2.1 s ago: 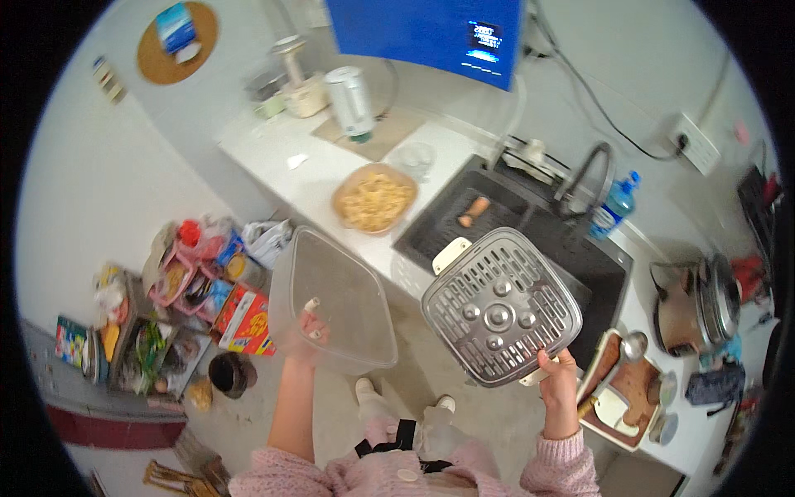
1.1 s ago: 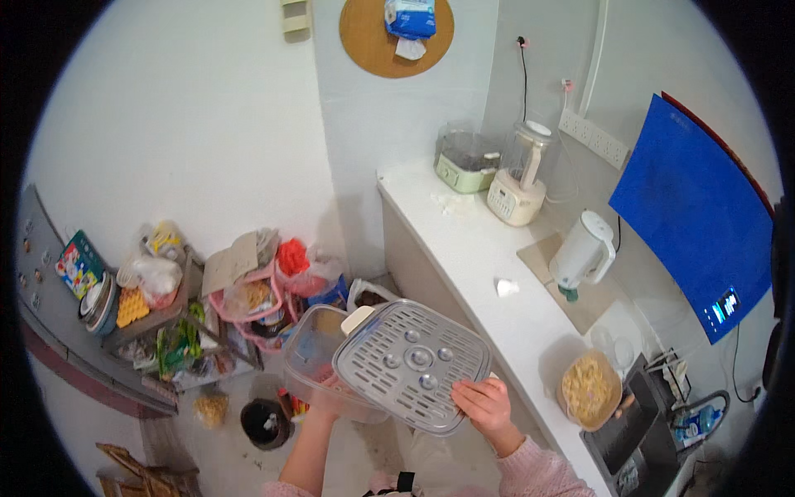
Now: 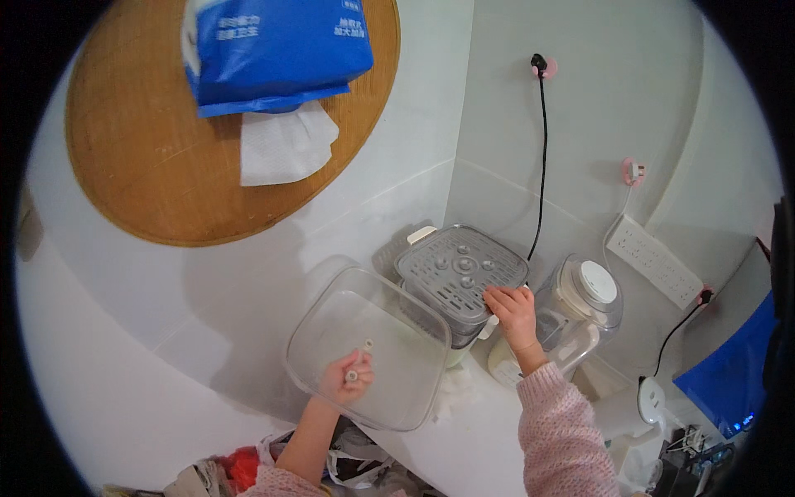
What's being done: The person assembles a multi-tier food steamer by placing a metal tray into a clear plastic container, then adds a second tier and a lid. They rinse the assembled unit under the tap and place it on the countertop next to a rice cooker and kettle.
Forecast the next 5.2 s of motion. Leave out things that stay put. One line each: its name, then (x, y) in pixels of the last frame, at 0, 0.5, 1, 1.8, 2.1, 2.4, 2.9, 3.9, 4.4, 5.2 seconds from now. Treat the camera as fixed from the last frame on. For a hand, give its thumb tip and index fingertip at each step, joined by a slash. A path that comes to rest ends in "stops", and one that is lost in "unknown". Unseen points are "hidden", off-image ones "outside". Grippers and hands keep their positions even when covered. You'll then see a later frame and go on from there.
clear plastic steamer lid with handle: (366, 350) (348, 337) (414, 247) (467, 257) (461, 259) (460, 262) (466, 267) (462, 258) stops
left hand: (353, 354)/(360, 361) (342, 328)/(348, 334) (392, 231)/(401, 239) (481, 231)/(472, 239) (446, 212)/(438, 217) (412, 222)/(414, 230) (395, 268)/(397, 254) (418, 283)/(413, 259) (416, 274)/(417, 260) (408, 270)/(415, 254)
right hand: (492, 309)/(489, 296) (494, 309)/(483, 293) (501, 300)/(501, 277) (492, 303)/(506, 290) (500, 308)/(518, 295) (500, 302)/(513, 297) (503, 323)/(520, 313) (453, 315)/(499, 301) (459, 312)/(501, 306) (475, 318)/(503, 307)

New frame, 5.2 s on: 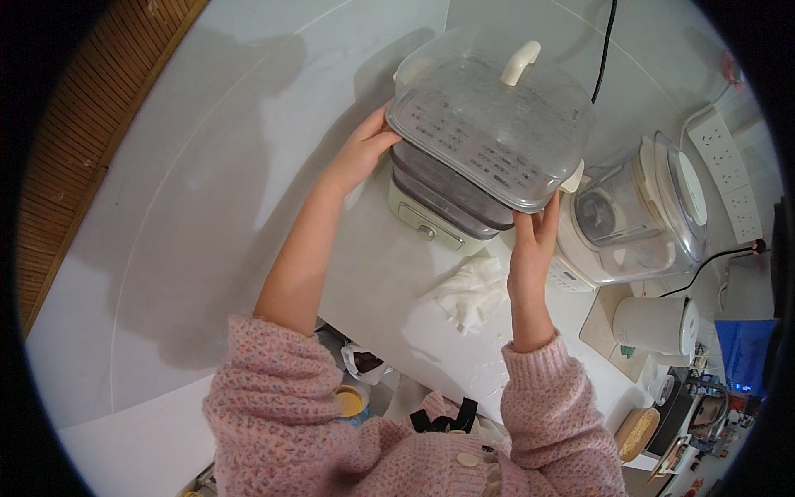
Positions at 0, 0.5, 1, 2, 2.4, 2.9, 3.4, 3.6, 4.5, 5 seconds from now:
large white paper towel: (468, 293) (468, 293) (468, 293) (475, 288) (492, 356) (550, 433) (385, 309) (362, 282) (514, 304) (565, 386)
small folded white tissue: hidden hidden (575, 397) (575, 397) (575, 397) (575, 397) (575, 397) (575, 397) (575, 397) (581, 438)
left hand: (401, 131)/(408, 103) (375, 100)/(389, 91) (412, 245)/(408, 231) (469, 306)/(486, 292) (487, 380)/(506, 369) (538, 440)/(546, 433) (374, 315)/(389, 306) (348, 293)/(345, 274) (516, 328)/(527, 301) (562, 408)/(579, 393)
right hand: (517, 205)/(552, 184) (568, 202)/(582, 185) (500, 290)/(513, 277) (538, 374)/(536, 366) (557, 400)/(555, 391) (563, 461)/(564, 452) (507, 399)/(504, 390) (458, 371)/(454, 365) (558, 403)/(575, 396) (577, 444)/(581, 440)

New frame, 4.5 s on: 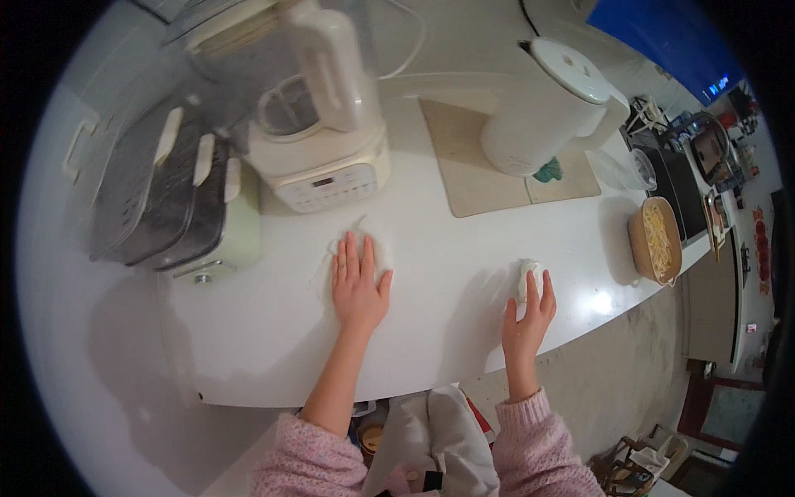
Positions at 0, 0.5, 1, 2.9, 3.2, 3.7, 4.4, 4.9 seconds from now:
large white paper towel: (355, 255) (527, 269) (592, 328) (579, 201) (616, 299) (628, 309) (619, 302) (641, 289)
small folded white tissue: (528, 278) (592, 307) (621, 344) (539, 326) stops
left hand: (385, 273)/(364, 240) (538, 296)/(542, 265) (562, 314)/(569, 305) (552, 224)/(553, 204) (604, 318)/(612, 301) (613, 307)/(613, 308) (589, 296)/(582, 290) (615, 281)/(603, 272)
right hand: (517, 301)/(528, 277) (593, 317)/(595, 308) (619, 355)/(616, 338) (633, 327)/(632, 316) (640, 325)/(639, 312) (632, 334)/(643, 316) (648, 299)/(643, 295) (650, 273)/(644, 263)

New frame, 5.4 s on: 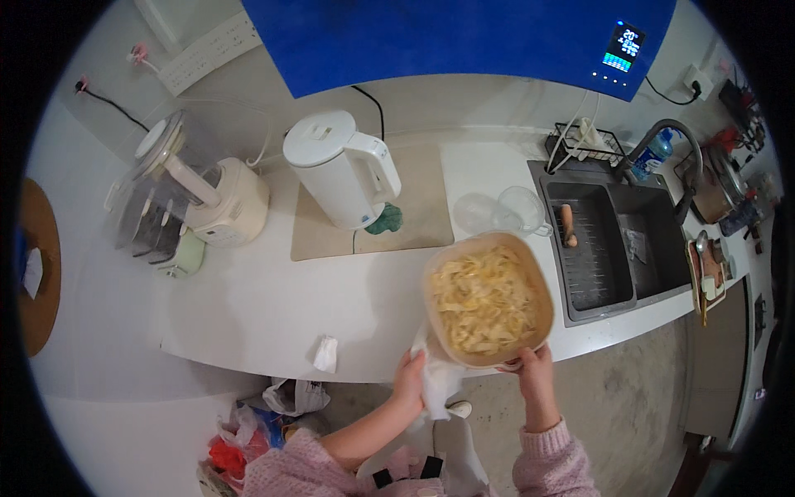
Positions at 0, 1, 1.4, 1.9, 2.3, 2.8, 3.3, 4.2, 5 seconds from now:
large white paper towel: (436, 376) (427, 404) (480, 311) (437, 200) (448, 168) (505, 250) (529, 254) (513, 337) (650, 307)
tan basket of sliced vegetables: (487, 299) (373, 291) stops
clear glass measuring cup: (519, 211) (519, 211) (519, 211) (517, 208) (569, 185) (524, 167) (466, 158) stops
left hand: (424, 351)/(429, 343) (421, 367)/(436, 362) (463, 302)/(475, 299) (432, 198)/(425, 191) (468, 176)/(468, 160) (527, 270)/(538, 251) (530, 287)/(531, 266) (529, 346)/(533, 324) (651, 322)/(655, 301)
right hand: (519, 348)/(515, 334) (425, 337)/(428, 332) (536, 267)/(543, 256) (536, 236)/(539, 251) (586, 223)/(584, 241) (543, 201)/(546, 216) (471, 185)/(470, 200) (555, 347)/(556, 327) (666, 351)/(660, 341)

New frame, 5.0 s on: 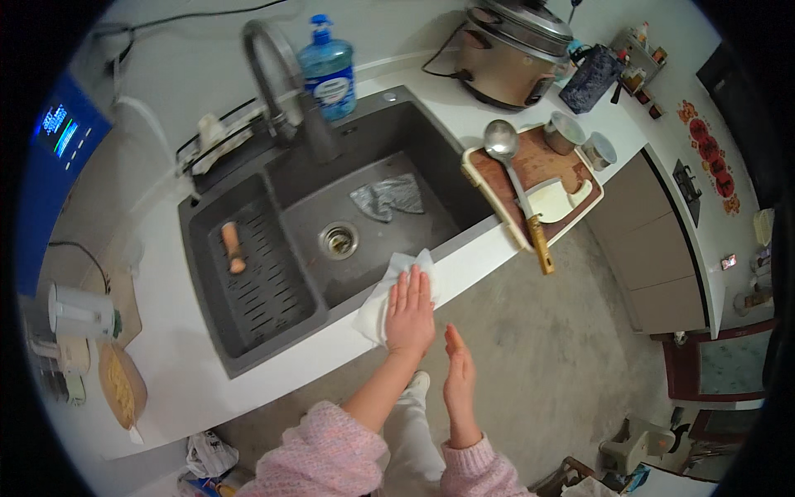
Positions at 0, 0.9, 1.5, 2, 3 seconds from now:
large white paper towel: (395, 296) (300, 282) (293, 304) (293, 304) (309, 300)
left hand: (429, 304)/(420, 274) (323, 286)/(315, 271) (456, 285)/(445, 276) (342, 221)/(352, 216) (310, 310)/(297, 305)
right hand: (460, 349)/(453, 330) (357, 294)/(354, 279) (400, 164)/(404, 168) (326, 120)/(318, 122) (335, 280)/(339, 274)

